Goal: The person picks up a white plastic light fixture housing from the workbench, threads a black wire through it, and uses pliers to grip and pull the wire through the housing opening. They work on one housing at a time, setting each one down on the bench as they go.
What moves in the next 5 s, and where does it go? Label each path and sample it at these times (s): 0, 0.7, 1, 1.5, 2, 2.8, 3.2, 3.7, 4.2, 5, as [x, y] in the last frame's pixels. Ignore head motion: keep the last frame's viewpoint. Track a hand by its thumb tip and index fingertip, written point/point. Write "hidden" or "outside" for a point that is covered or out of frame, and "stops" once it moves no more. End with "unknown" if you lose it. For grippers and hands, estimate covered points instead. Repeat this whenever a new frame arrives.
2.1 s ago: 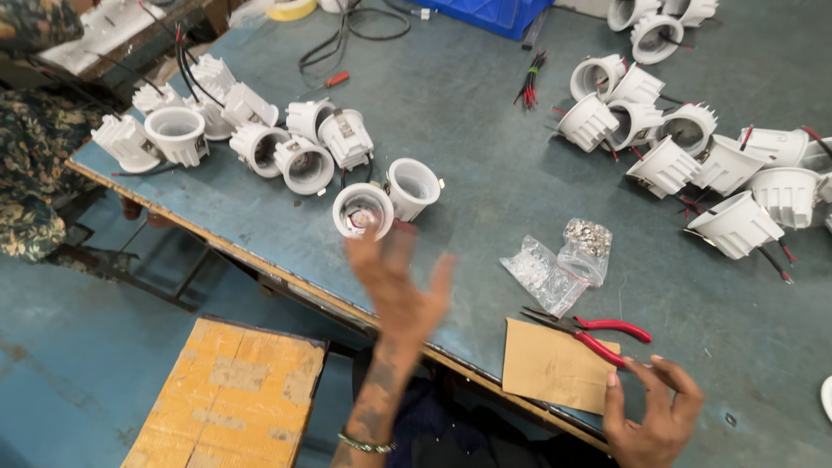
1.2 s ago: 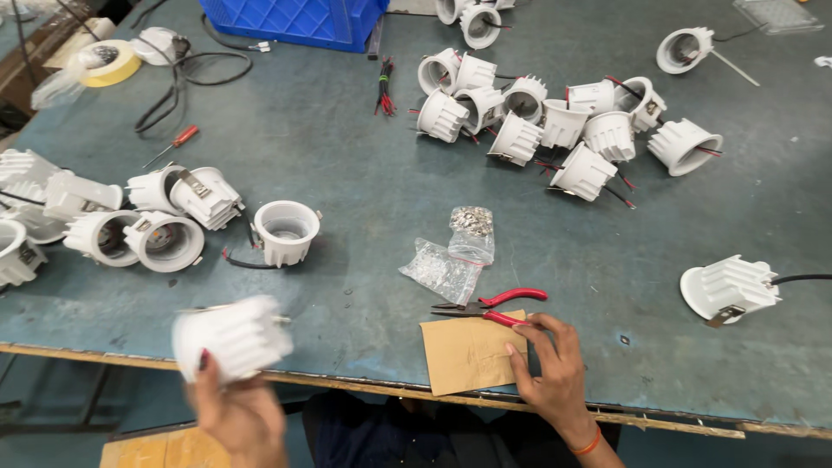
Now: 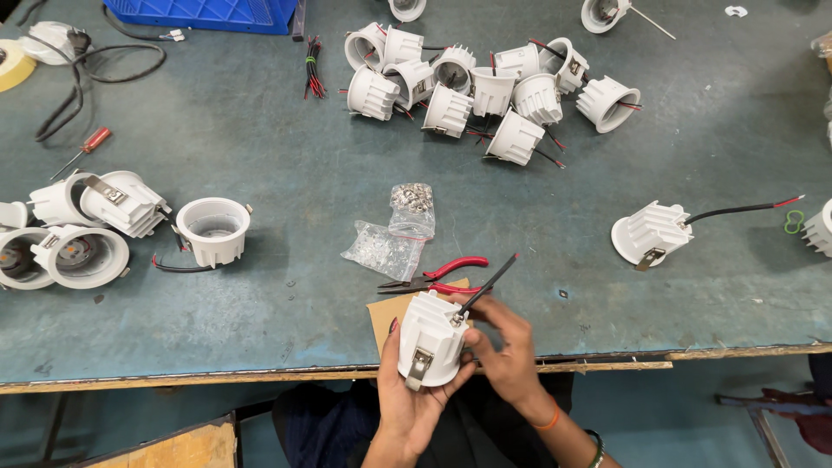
white light fixture housing with black wire: [432, 341] [421, 345] [396, 347] [357, 367] [382, 370] [336, 382] [329, 378] [325, 389] [325, 379] [329, 399]
left hand: [393, 324]/[442, 315] [389, 338]/[401, 315] [371, 334]/[377, 308] [380, 323]/[390, 318] [404, 340]/[408, 333] [385, 397]/[345, 337] [373, 394]/[335, 338] [371, 405]/[332, 344] [369, 397]/[326, 340] [380, 411]/[335, 353]
right hand: [464, 331]/[455, 298] [442, 335]/[439, 326] [433, 341]/[420, 328] [394, 351]/[388, 334] [416, 362]/[409, 347] [403, 375]/[378, 363] [385, 373]/[381, 361] [397, 384]/[376, 366] [395, 375]/[367, 359] [390, 396]/[378, 378]

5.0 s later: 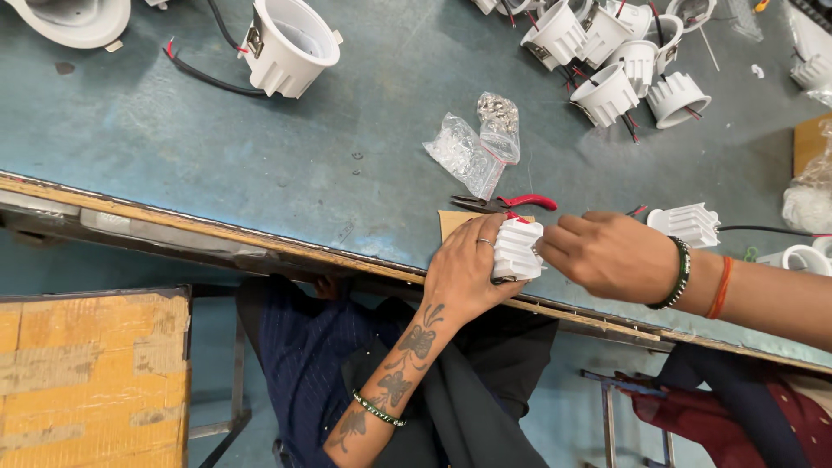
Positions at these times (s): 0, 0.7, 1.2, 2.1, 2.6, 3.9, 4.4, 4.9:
white light fixture housing with black wire: [516, 251] [519, 248] [525, 248] [537, 205] [564, 219] [559, 251] [554, 262] [552, 245]
left hand: [522, 281]/[501, 213] [520, 277]/[504, 209] [535, 275]/[513, 207] [492, 170]/[549, 166] [578, 234]/[536, 171] [603, 256]/[606, 209] [598, 224]/[605, 230] [596, 247]/[617, 229]
right hand: [566, 265]/[552, 247] [549, 255]/[549, 250] [591, 235]/[584, 215] [584, 300]/[586, 288] [604, 282]/[604, 271] [563, 268]/[559, 249] [544, 266]/[544, 253] [566, 264]/[569, 250]

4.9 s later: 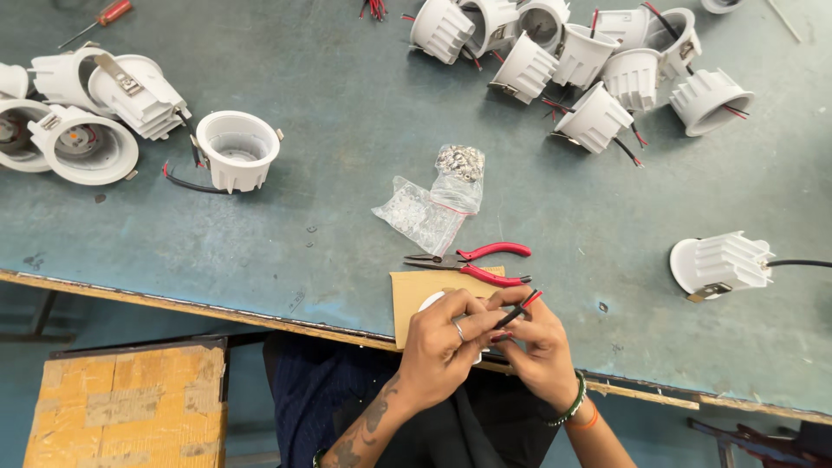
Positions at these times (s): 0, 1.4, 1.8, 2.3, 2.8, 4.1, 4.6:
white light fixture housing with black wire: [455, 325] [469, 350] [467, 355] [462, 356] [451, 343] [449, 344] [458, 347]
red-handled needle-nose pliers: [463, 263] [463, 263] [463, 263] [463, 263] [463, 263] [462, 263] [642, 259]
left hand: [494, 329]/[508, 311] [486, 338]/[503, 317] [489, 340]/[500, 327] [480, 338]/[492, 321] [482, 386]/[430, 275] [478, 389]/[450, 304] [463, 385]/[446, 305]
right hand: [491, 339]/[485, 326] [490, 347]/[491, 327] [491, 352]/[497, 335] [489, 349]/[491, 337] [488, 356]/[484, 333] [458, 282]/[472, 265] [645, 270]/[610, 262]

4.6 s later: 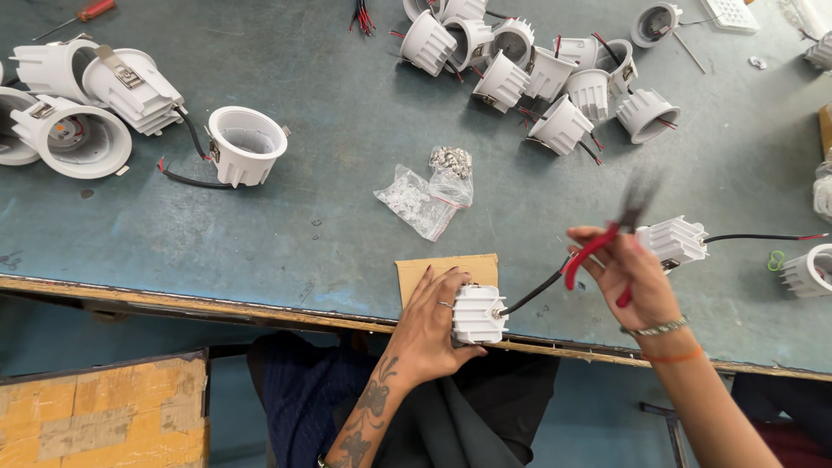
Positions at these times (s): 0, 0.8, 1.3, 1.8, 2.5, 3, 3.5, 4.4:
red-handled needle-nose pliers: [619, 234] [582, 293] [555, 283] [552, 282] [558, 288] [556, 305] [559, 300] [556, 289]
left hand: [481, 351]/[467, 276] [480, 334]/[476, 272] [481, 334]/[478, 268] [478, 335]/[478, 271] [480, 336]/[482, 272] [479, 342]/[488, 284] [472, 338]/[478, 279] [473, 338]/[474, 276]
right hand: [629, 236]/[600, 233] [624, 307]/[612, 278] [587, 293]/[573, 255] [592, 282]/[591, 269] [581, 298]/[574, 264] [557, 322]/[592, 312] [564, 329]/[597, 310] [593, 299]/[572, 257]

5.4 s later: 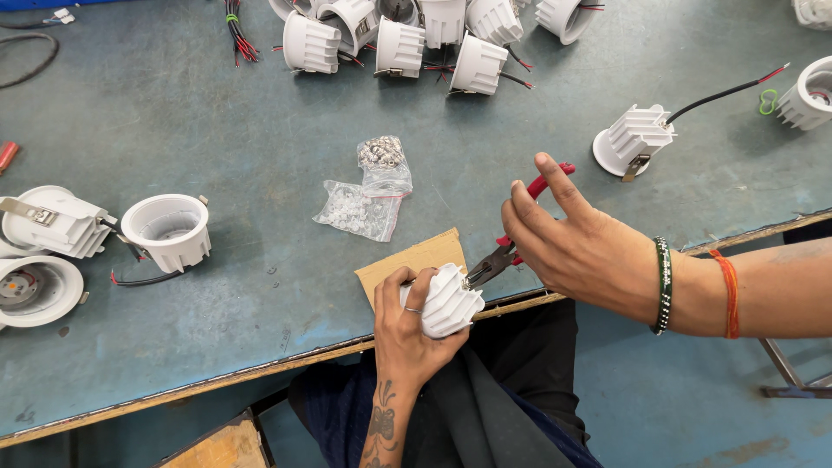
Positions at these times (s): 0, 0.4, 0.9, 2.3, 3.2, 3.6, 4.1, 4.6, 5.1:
white light fixture housing with black wire: [447, 302] [448, 301] [455, 305] [425, 303] [441, 267] [438, 275] [435, 280] [451, 283] [471, 282]
red-handled needle-nose pliers: [510, 250] [514, 253] [521, 256] [505, 182] [503, 203] stops
left hand: [461, 324]/[431, 268] [460, 324]/[430, 269] [469, 324]/[443, 273] [456, 314]/[405, 273] [467, 261]/[464, 244] [463, 263]/[460, 242] [475, 300]/[423, 252] [477, 299]/[435, 247] [475, 295]/[466, 248]
right hand: [551, 255]/[526, 218] [548, 249]/[532, 226] [534, 272]/[558, 238] [523, 201]/[532, 181] [461, 277]/[451, 267] [461, 270]/[455, 266] [468, 277]/[452, 266] [475, 273]/[468, 260] [492, 265]/[491, 267]

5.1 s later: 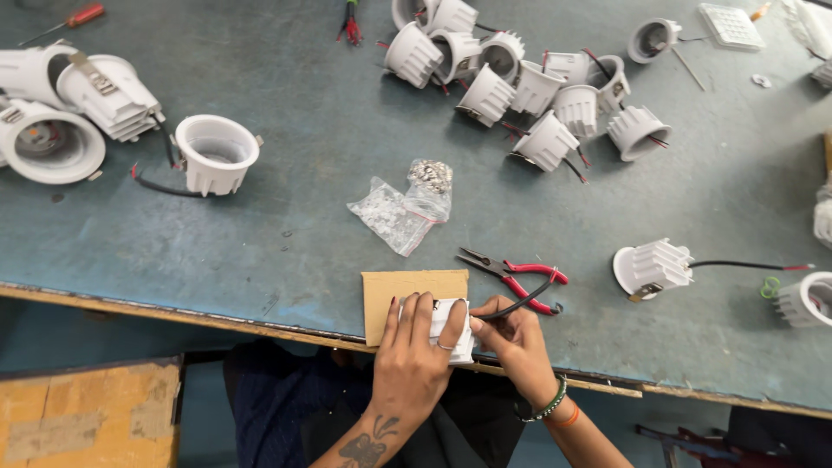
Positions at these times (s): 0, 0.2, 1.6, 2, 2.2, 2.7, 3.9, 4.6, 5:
white light fixture housing with black wire: [447, 330] [446, 324] [443, 326] [436, 327] [439, 328] [433, 330] [427, 332] stops
left hand: [445, 344]/[459, 296] [444, 352]/[450, 286] [444, 350]/[450, 292] [438, 350]/[443, 291] [440, 349]/[445, 295] [436, 350]/[437, 296] [431, 351]/[427, 297] [432, 341]/[419, 290] [432, 348]/[422, 297]
right hand: [473, 323]/[471, 324] [495, 322]/[492, 322] [482, 332]/[467, 311] [473, 328]/[463, 316] [464, 326]/[461, 316] [465, 329]/[463, 315] [451, 321]/[457, 316] [454, 329]/[443, 311] [444, 325]/[448, 323]

